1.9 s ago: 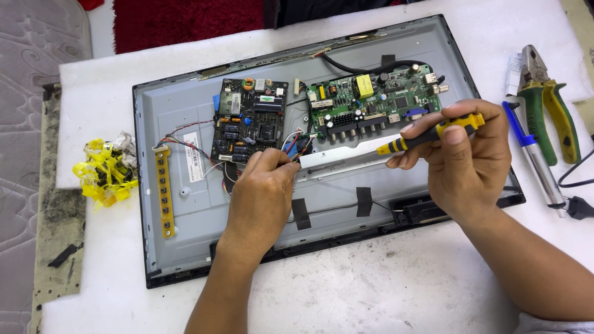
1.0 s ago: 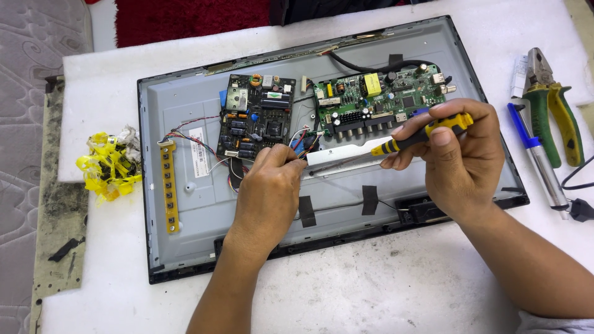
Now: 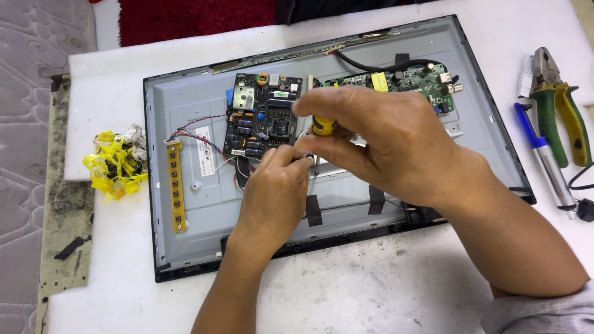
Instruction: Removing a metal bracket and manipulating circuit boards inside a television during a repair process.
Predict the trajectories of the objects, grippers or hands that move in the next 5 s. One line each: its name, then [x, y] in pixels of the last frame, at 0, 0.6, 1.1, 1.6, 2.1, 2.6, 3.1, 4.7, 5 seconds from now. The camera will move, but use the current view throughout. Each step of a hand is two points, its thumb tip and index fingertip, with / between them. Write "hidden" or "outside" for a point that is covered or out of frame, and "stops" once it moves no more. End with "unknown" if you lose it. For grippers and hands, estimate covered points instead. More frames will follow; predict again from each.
yellow and black screwdriver: [321, 128] [331, 132] [342, 147] [339, 140] [342, 143] [338, 144] [333, 146] [558, 35] [527, 21]
left hand: [307, 171]/[310, 162] [321, 163]/[321, 158] [327, 166]/[329, 153] [325, 166]/[323, 156] [323, 169]/[324, 158] [329, 168]/[328, 151] [323, 165]/[320, 154] [297, 196]/[303, 192] [288, 192]/[302, 194]
right hand: [306, 142]/[302, 107] [330, 144]/[316, 106] [347, 153]/[315, 110] [341, 152]/[325, 110] [324, 163]/[340, 119] [324, 165]/[328, 127] [345, 156]/[324, 124] outside [524, 35]/outside

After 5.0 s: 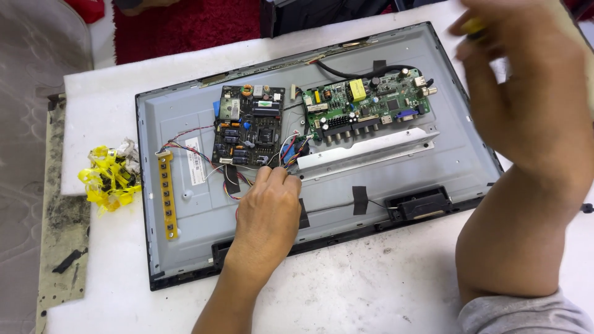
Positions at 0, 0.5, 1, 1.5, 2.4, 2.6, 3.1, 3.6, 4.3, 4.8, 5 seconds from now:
yellow and black screwdriver: [475, 30] [463, 85] [475, 87] [506, 53] [478, 132] [477, 126] hidden hidden hidden hidden hidden
large green circuit board: [367, 106] [367, 106] [367, 106] [367, 106] [367, 106] [367, 106] [363, 104] [368, 95] [392, 58] [359, 134] [360, 140]
left hand: [276, 197]/[289, 199] [297, 191]/[308, 196] [309, 186]/[311, 195] [291, 195]/[309, 199] [290, 200]/[309, 205] [292, 200]/[310, 204] [313, 174]/[309, 174] [296, 164]/[282, 132] [293, 168]/[284, 135] [335, 196]/[278, 122] [332, 201]/[284, 124]
right hand: [476, 42]/[463, 10] [456, 92]/[454, 76] [468, 93]/[473, 78] [492, 61]/[500, 33] [486, 161]/[492, 149] [462, 137]/[472, 113] [409, 89]/[423, 61] [424, 64]/[432, 45] [451, 57]/[448, 46] [411, 98]/[408, 80] [410, 100]/[404, 90]

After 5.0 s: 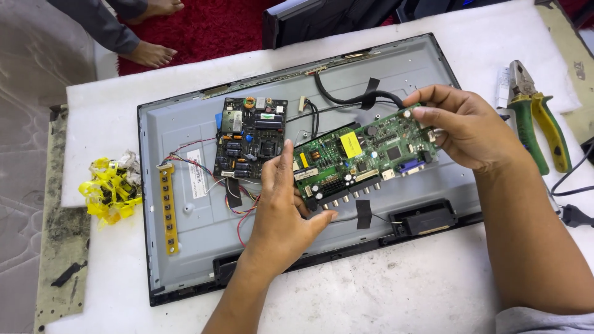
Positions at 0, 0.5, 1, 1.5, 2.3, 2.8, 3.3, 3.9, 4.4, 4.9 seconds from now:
thick black display cable: [356, 99] [367, 90] [359, 100] [357, 104] [356, 102] [355, 104] stops
left hand: [335, 216]/[286, 139] [332, 213]/[291, 147] [345, 211]/[308, 155] [340, 212]/[308, 163] [339, 212]/[307, 151] stops
right hand: [413, 114]/[406, 104] [427, 104]/[416, 93] [401, 139]/[383, 122] [399, 147]/[386, 132] [393, 145]/[382, 137] [392, 146]/[381, 139] [391, 150]/[381, 141] [393, 151]/[380, 145] [391, 151]/[379, 146] [407, 144]/[390, 123]

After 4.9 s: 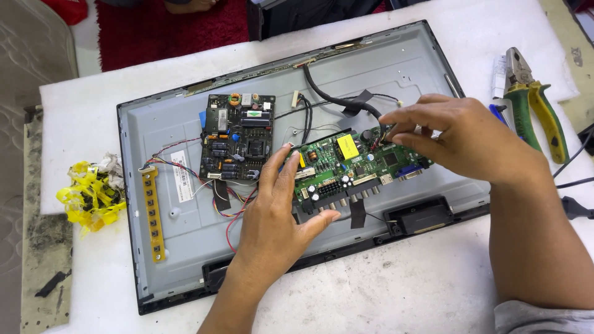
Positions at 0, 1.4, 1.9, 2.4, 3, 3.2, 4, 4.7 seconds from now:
large green circuit board: [360, 163] [360, 166] [360, 166] [364, 166] [363, 163] [363, 161] [368, 155] [374, 131]
thick black display cable: [346, 103] hidden hidden [330, 102] stops
small green sensor board with wires: hidden hidden hidden hidden hidden hidden [286, 143] [295, 262]
black cable with long white connector: [303, 102] [290, 98] [298, 92] [306, 104] stops
left hand: [336, 214]/[296, 154] [347, 212]/[302, 155] [352, 213]/[304, 154] [346, 212]/[304, 152] [346, 214]/[301, 148] [329, 222]/[282, 145] [245, 171]/[250, 166] [280, 263]/[282, 260]
right hand: [400, 141]/[382, 118] [298, 94]/[313, 95] [303, 91]/[301, 90] [347, 103]/[339, 98] [411, 197]/[386, 132] [398, 195]/[376, 104] [405, 185]/[382, 103] [410, 167]/[398, 85]

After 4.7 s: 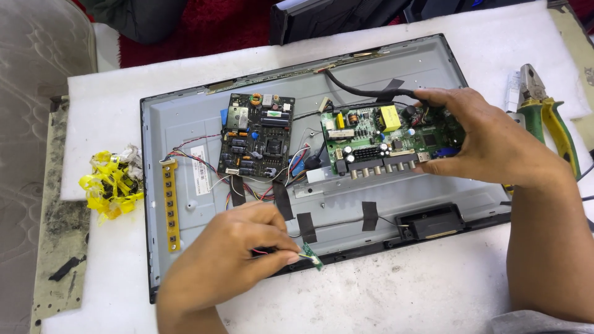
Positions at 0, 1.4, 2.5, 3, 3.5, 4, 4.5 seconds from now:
large green circuit board: [392, 136] [383, 153] [373, 156] [370, 156] stops
white plug with red, white and black wires: [301, 151] [304, 152] [299, 158] [295, 158] [306, 176] [313, 178] [314, 179]
left hand: [298, 257]/[300, 255] [300, 171]/[298, 155] [286, 172]/[291, 159] [291, 167]/[292, 164] [307, 181]/[310, 175] [311, 180]/[316, 178] [310, 182]/[313, 181]
right hand: [425, 173]/[417, 93] [416, 185]/[399, 110] [405, 187]/[387, 113] [400, 187]/[384, 112] stops

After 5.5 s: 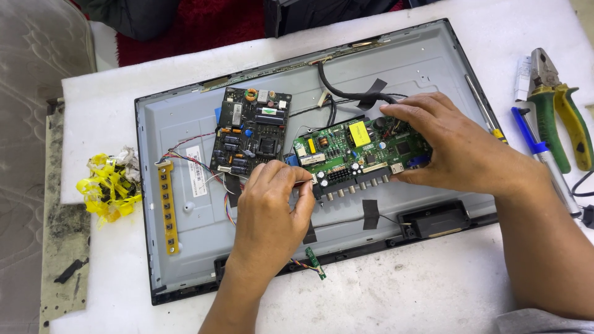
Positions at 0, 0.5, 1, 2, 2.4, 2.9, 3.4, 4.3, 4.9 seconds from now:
large green circuit board: [365, 152] [364, 152] [364, 152] [365, 153] [377, 156] [376, 155] [372, 155] [363, 152] [363, 149]
black cable with long white connector: [328, 100] [328, 100] [328, 100] [328, 100] [328, 100] [328, 100] [320, 91] [313, 129] [326, 146]
left hand: [306, 185]/[307, 181] [311, 183]/[313, 180] [310, 178]/[313, 179] [313, 180]/[313, 173] [273, 166]/[274, 155] [302, 141]/[304, 117] [319, 106]/[314, 106] [310, 154]/[302, 138] [329, 149]/[335, 145]
right hand: [398, 185]/[380, 108] [397, 183]/[380, 107] [396, 182]/[379, 108] [396, 181]/[379, 108] [414, 189]/[393, 113] [411, 190]/[392, 111] [405, 188]/[385, 113] [393, 184]/[377, 109] [393, 181]/[379, 108]

